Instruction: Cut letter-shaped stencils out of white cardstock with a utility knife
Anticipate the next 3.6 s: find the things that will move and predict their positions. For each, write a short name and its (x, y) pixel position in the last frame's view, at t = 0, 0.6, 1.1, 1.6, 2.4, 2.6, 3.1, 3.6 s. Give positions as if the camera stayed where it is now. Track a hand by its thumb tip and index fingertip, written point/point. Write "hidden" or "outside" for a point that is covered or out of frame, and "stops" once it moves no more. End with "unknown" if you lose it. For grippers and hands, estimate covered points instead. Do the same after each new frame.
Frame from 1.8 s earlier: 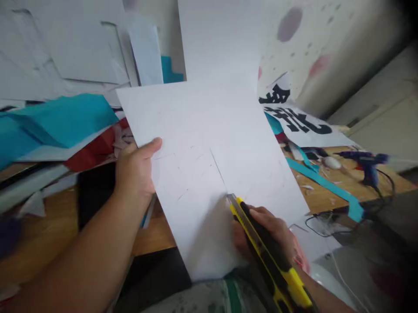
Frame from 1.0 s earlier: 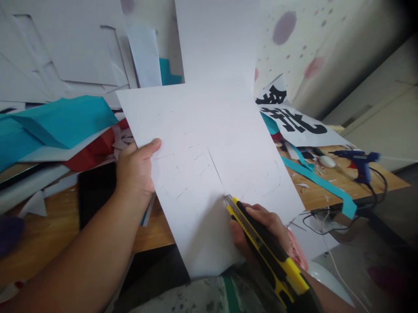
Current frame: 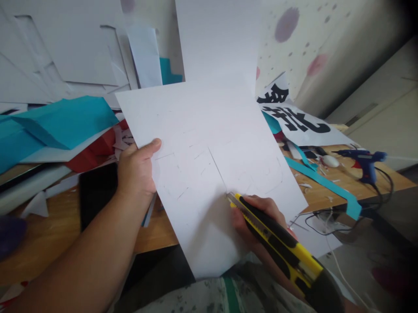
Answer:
white cardstock sheet with cut lines: (214, 166) (213, 166) (217, 173) (214, 176) (206, 162) (206, 163) (209, 169) (209, 169)
yellow and black utility knife: (278, 246) (280, 246) (295, 231) (308, 217) (300, 223) (304, 207) stops
left hand: (165, 141)/(157, 135) (166, 142)/(158, 136) (166, 141)/(160, 134) (167, 141)/(159, 135) (158, 137)/(149, 129) (159, 137)/(149, 130) (169, 141)/(159, 131) (168, 141)/(159, 132)

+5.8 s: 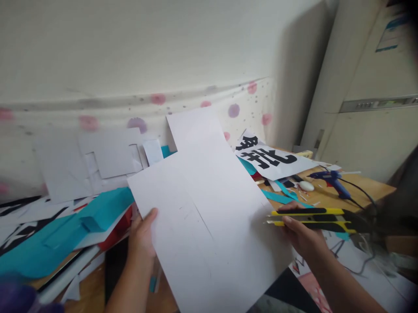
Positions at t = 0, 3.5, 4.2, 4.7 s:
white cardstock sheet with cut lines: (209, 222) (218, 240) (210, 231) (208, 227)
yellow and black utility knife: (313, 219) hidden (249, 197) (246, 199)
left hand: (159, 205)/(157, 204) (172, 231)/(169, 225) (173, 219)/(173, 210) (176, 217)/(173, 210)

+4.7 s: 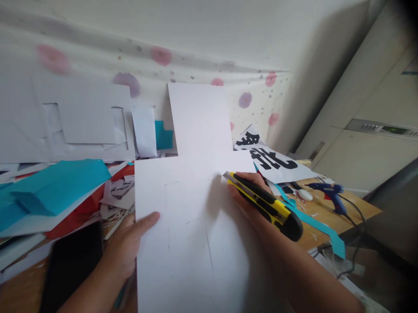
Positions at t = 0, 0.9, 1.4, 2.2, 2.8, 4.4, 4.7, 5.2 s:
white cardstock sheet with cut lines: (204, 229) (204, 232) (204, 234) (203, 235) (202, 231) (205, 240) (210, 233) (205, 224)
yellow and black utility knife: (263, 202) (257, 206) (260, 218) (279, 257) (297, 300) (344, 304) (284, 184) (270, 166)
left hand: (165, 212)/(160, 200) (166, 215)/(164, 207) (167, 222)/(165, 210) (169, 221)/(164, 213) (169, 220)/(166, 210) (170, 218)/(164, 210) (171, 219)/(164, 212) (170, 222)/(163, 209)
right hand: (231, 184)/(237, 175) (229, 191)/(232, 183) (232, 203)/(234, 193) (242, 232)/(245, 222) (252, 264)/(255, 251) (294, 283)/(293, 265) (251, 187)/(250, 179) (241, 176)/(239, 173)

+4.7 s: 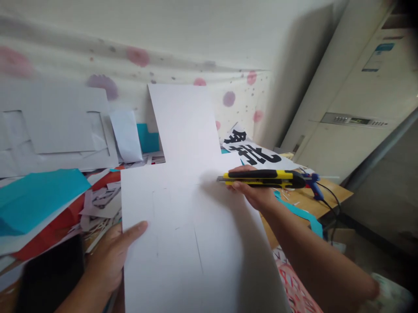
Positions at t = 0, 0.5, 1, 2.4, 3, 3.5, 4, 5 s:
white cardstock sheet with cut lines: (196, 233) (192, 222) (192, 223) (191, 222) (192, 223) stops
yellow and black utility knife: (261, 178) (249, 163) (249, 167) (247, 166) (252, 167) (255, 166) (255, 164) (248, 168)
left hand: (154, 223)/(148, 217) (154, 227)/(148, 214) (149, 228)/(129, 213) (150, 230)/(119, 218) (149, 236)/(122, 220) unknown
right hand: (232, 184)/(231, 176) (223, 174)/(222, 172) (222, 178)/(221, 174) (222, 177)/(223, 174) (226, 177)/(227, 174) (228, 175)/(231, 174) (230, 174)/(231, 172) (222, 178)/(222, 176)

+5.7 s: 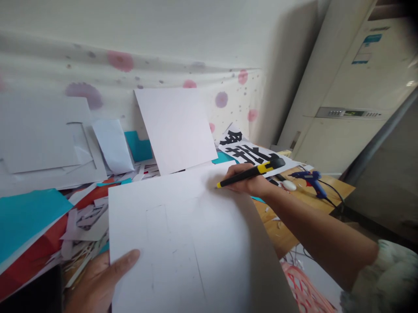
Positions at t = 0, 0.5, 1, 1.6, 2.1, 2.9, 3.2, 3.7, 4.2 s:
white cardstock sheet with cut lines: (193, 243) (193, 244) (199, 241) (204, 245) (204, 251) (203, 249) (203, 251) stops
yellow and black utility knife: (250, 173) (252, 172) (252, 169) (251, 164) (256, 174) (263, 177) (266, 187) (267, 190) (269, 191)
right hand: (225, 186)/(227, 184) (226, 187)/(230, 185) (230, 187)/(223, 180) (228, 175)/(236, 180) (235, 176)/(241, 182) (234, 179)/(246, 185) (235, 190)/(247, 192) (235, 192)/(249, 194) (236, 192)/(235, 187)

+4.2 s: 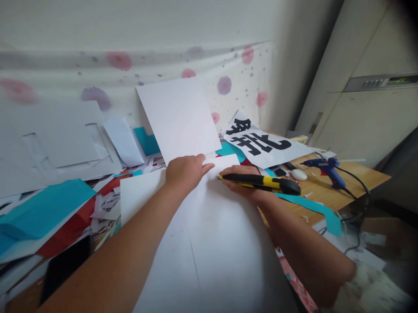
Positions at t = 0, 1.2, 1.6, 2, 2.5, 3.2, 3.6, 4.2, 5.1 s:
white cardstock sheet with cut lines: (196, 235) (183, 232) (163, 246) (163, 245) (163, 243) (171, 238) (173, 238) (173, 237) (169, 238)
yellow and black utility knife: (259, 181) (282, 180) (252, 204) (246, 206) (243, 208) (243, 214) (250, 221) (259, 235) (280, 235)
left hand: (211, 164)/(199, 167) (199, 158)/(184, 164) (182, 162)/(166, 169) (181, 163)/(166, 170) (181, 163)/(167, 170) (186, 166)/(175, 171) (189, 168)/(178, 171) (189, 168)/(179, 169) (188, 165)/(176, 168)
right hand: (225, 181)/(223, 177) (234, 169)/(235, 164) (207, 179)/(210, 176) (203, 179)/(205, 176) (201, 181)/(203, 176) (203, 190)/(206, 184) (209, 197)/(212, 192) (217, 209)/(219, 203) (232, 209)/(235, 202)

